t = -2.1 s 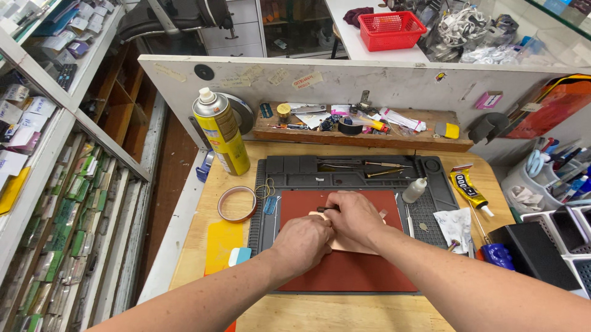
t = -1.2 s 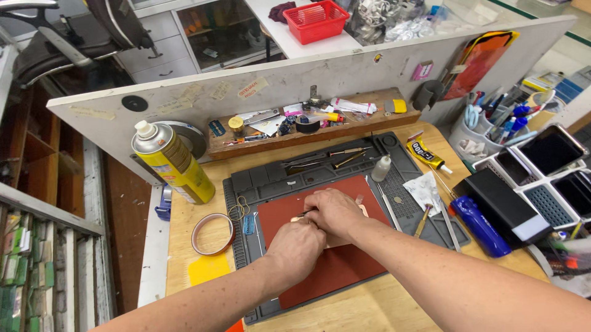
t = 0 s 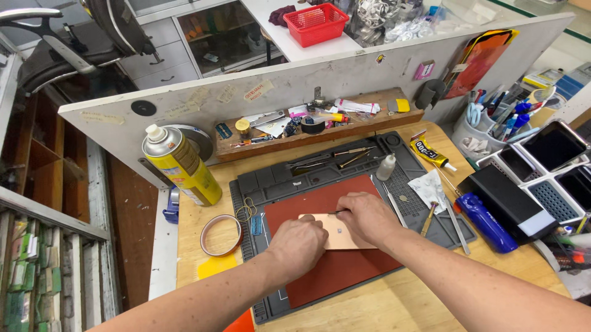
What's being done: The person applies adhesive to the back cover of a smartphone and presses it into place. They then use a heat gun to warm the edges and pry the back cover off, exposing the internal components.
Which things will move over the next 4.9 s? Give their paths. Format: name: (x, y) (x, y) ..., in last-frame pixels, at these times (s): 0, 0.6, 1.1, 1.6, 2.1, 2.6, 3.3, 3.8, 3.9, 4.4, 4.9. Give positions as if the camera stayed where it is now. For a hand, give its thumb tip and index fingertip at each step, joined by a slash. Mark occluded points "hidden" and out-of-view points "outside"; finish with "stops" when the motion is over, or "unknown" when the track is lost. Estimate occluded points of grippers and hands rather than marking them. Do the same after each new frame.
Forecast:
dark razor blade: (336, 212) (337, 210) (346, 209) (351, 210) (356, 208) (361, 212) (351, 212) (346, 211) stops
left hand: (317, 247)/(313, 248) (326, 253)/(318, 245) (325, 246)/(322, 237) (323, 226)/(319, 212) (321, 226)/(311, 212) (321, 228)/(307, 212) (325, 230)/(309, 219) (324, 229)/(309, 218) stops
right hand: (339, 215)/(342, 213) (344, 211)/(347, 210) (355, 212)/(357, 210) (358, 212)/(362, 210) (362, 212)/(366, 210) (362, 215)/(364, 213) (355, 216)/(358, 213) (351, 215)/(354, 213) stops

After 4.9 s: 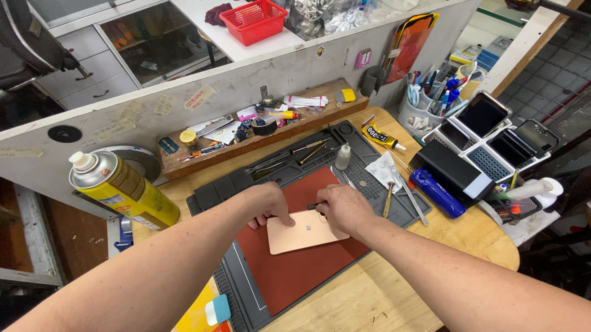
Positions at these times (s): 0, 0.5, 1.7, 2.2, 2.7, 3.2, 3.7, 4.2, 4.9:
smartphone body: (307, 231) (305, 232) (306, 232) (315, 233) (313, 234) (316, 233) (316, 234) (317, 232) (319, 248)
peach phone back cover: (307, 231) (305, 232) (306, 232) (315, 233) (313, 234) (316, 233) (316, 234) (317, 232) (319, 248)
dark razor blade: (314, 206) (318, 207) (320, 207) (328, 210) (331, 210) (332, 211) (334, 211) (349, 205) (339, 202)
left hand: (293, 225)/(276, 217) (291, 226)/(274, 217) (292, 226)/(275, 216) (300, 227)/(281, 212) (299, 226)/(276, 215) (300, 226)/(284, 213) (299, 228)/(287, 217) (300, 230)/(281, 183) (311, 282)/(315, 234)
right hand: (319, 208)/(322, 205) (318, 208)/(319, 205) (326, 210)/(325, 206) (339, 214)/(337, 211) (340, 213)/(339, 210) (339, 213)/(340, 213) (342, 214)/(343, 212) (357, 209)/(361, 208) (346, 206)/(348, 206)

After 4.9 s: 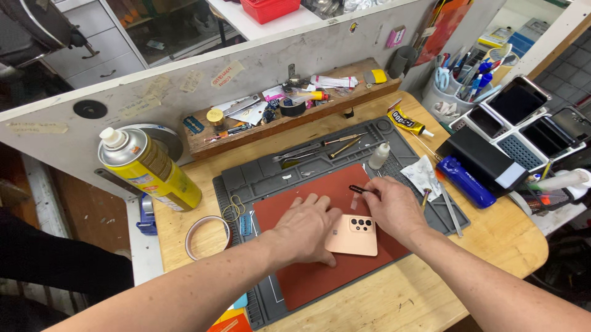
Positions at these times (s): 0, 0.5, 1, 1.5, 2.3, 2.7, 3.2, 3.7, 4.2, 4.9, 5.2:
smartphone body: (339, 234) (343, 219) (341, 221) (340, 221) (330, 220) (329, 220) (329, 219) (325, 220) (327, 220) (333, 220) (335, 224)
peach phone back cover: (339, 234) (343, 219) (341, 221) (340, 221) (330, 220) (329, 220) (329, 219) (325, 220) (327, 220) (333, 220) (335, 224)
dark razor blade: (358, 189) (357, 188) (361, 198) (363, 201) (369, 199) (368, 200) (366, 201) (365, 201) (365, 202) (363, 201) (355, 204)
left hand: (331, 268)/(334, 220) (334, 248)/(333, 208) (332, 248)/(335, 208) (330, 248)/(337, 204) (323, 219)/(311, 188) (323, 219)/(303, 196) (324, 220)/(307, 192) (320, 220)/(304, 195) (320, 220)/(304, 195) (327, 221)/(318, 196) (322, 246)/(325, 204)
right hand: (366, 193)/(368, 193) (363, 198)/(366, 196) (366, 207)/(367, 206) (368, 205)/(370, 205) (369, 204)/(370, 206) (366, 206)/(367, 205) (363, 206)/(363, 202) (361, 207)/(363, 203) (360, 207)/(362, 206) (363, 205)/(361, 204) (357, 207)/(354, 204)

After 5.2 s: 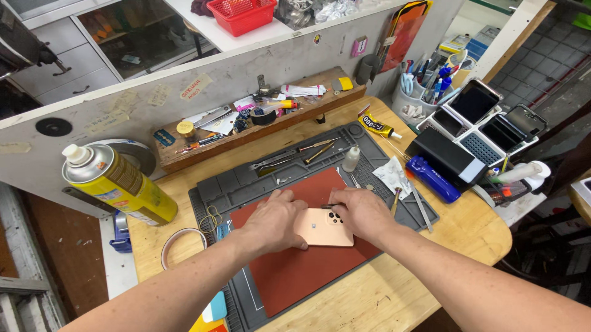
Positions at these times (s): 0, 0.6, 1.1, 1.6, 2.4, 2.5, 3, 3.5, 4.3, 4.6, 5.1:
smartphone body: (315, 228) (316, 228) (318, 228) (323, 221) (305, 221) (304, 221) (306, 221) (309, 220) (310, 210) stops
peach phone back cover: (315, 228) (316, 228) (318, 228) (323, 221) (305, 221) (304, 221) (306, 221) (309, 220) (310, 212) stops
dark razor blade: (329, 206) (327, 204) (324, 197) (324, 197) (324, 197) (324, 197) (324, 197) (324, 197) (320, 192) (321, 196) (322, 197)
left hand: (303, 251)/(304, 209) (307, 252)/(301, 216) (310, 252)/(302, 218) (317, 245)/(305, 216) (300, 246)/(289, 209) (299, 246)/(288, 210) (302, 246)/(289, 212) (306, 246)/(301, 207) (306, 216)/(294, 202) (299, 215)/(294, 205) (299, 214)/(293, 207)
right hand: (335, 209)/(333, 207) (334, 210)/(338, 208) (346, 194)/(356, 186) (351, 162)/(360, 154) (342, 165)/(348, 150) (344, 173)/(347, 150) (327, 221)/(326, 197) (331, 220)/(332, 198) (325, 194)/(327, 188) (325, 200)/(330, 198) (325, 199)/(328, 197)

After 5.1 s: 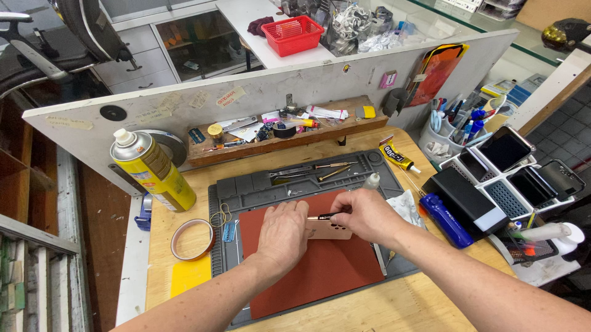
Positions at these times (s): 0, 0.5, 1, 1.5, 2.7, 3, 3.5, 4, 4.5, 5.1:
smartphone body: (315, 226) (314, 219) (312, 215) (312, 213) (314, 213) stops
peach phone back cover: (315, 230) (315, 222) (312, 217) (310, 214) (313, 215) (311, 215) (311, 215) (310, 213) (311, 217) (309, 230)
dark razor blade: (328, 216) (327, 210) (326, 206) (326, 200) (316, 200) (319, 201) stops
left hand: (305, 229)/(301, 221) (305, 222)/(302, 211) (293, 218)/(304, 209) (300, 214)/(306, 205) (299, 218)/(305, 207) (300, 218)/(306, 207) (302, 221)/(305, 210) (306, 221)/(307, 210) (303, 217)/(306, 207) (294, 239)/(296, 229)
right hand: (334, 219)/(337, 218) (333, 214)/(335, 211) (332, 208)/(334, 204) (335, 199)/(337, 195) (321, 204)/(328, 201) (324, 207)/(332, 205) (326, 210)/(333, 209) (327, 208)/(335, 209) (327, 209)/(335, 210) (325, 207)/(331, 206)

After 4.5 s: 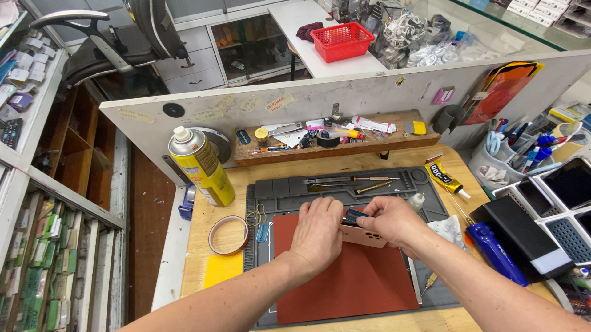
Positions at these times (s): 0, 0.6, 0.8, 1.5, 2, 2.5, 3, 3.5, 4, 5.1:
smartphone body: (351, 228) (347, 229) (347, 229) (347, 229) (348, 240) (349, 243) (348, 244) (349, 244) (349, 236) (348, 238)
peach phone back cover: (351, 234) (348, 248) (324, 247) (276, 282) stops
dark razor blade: (356, 215) (355, 212) (359, 212) (361, 210) (403, 231) (407, 242) (409, 241) (411, 239) stops
blue electric screwdriver: (497, 254) (497, 254) (497, 254) (497, 254) (497, 254) (497, 254) (497, 254) (497, 254) (476, 242) (380, 287)
left hand: (334, 227)/(338, 218) (323, 249)/(327, 239) (300, 245)/(304, 239) (325, 213)/(315, 188) (321, 233)/(312, 217) (322, 272)/(309, 226) (312, 277)/(314, 230) (330, 265)/(328, 225) (337, 259)/(329, 228) (305, 231)/(306, 225)
right hand: (359, 222)/(368, 224) (357, 220)/(363, 219) (361, 219)/(364, 218) (363, 216)/(364, 216) (400, 237)/(410, 228) (394, 249)/(403, 241) (374, 267)/(392, 230) (373, 266)/(391, 233) (453, 239)/(475, 226) (344, 276)/(333, 244)

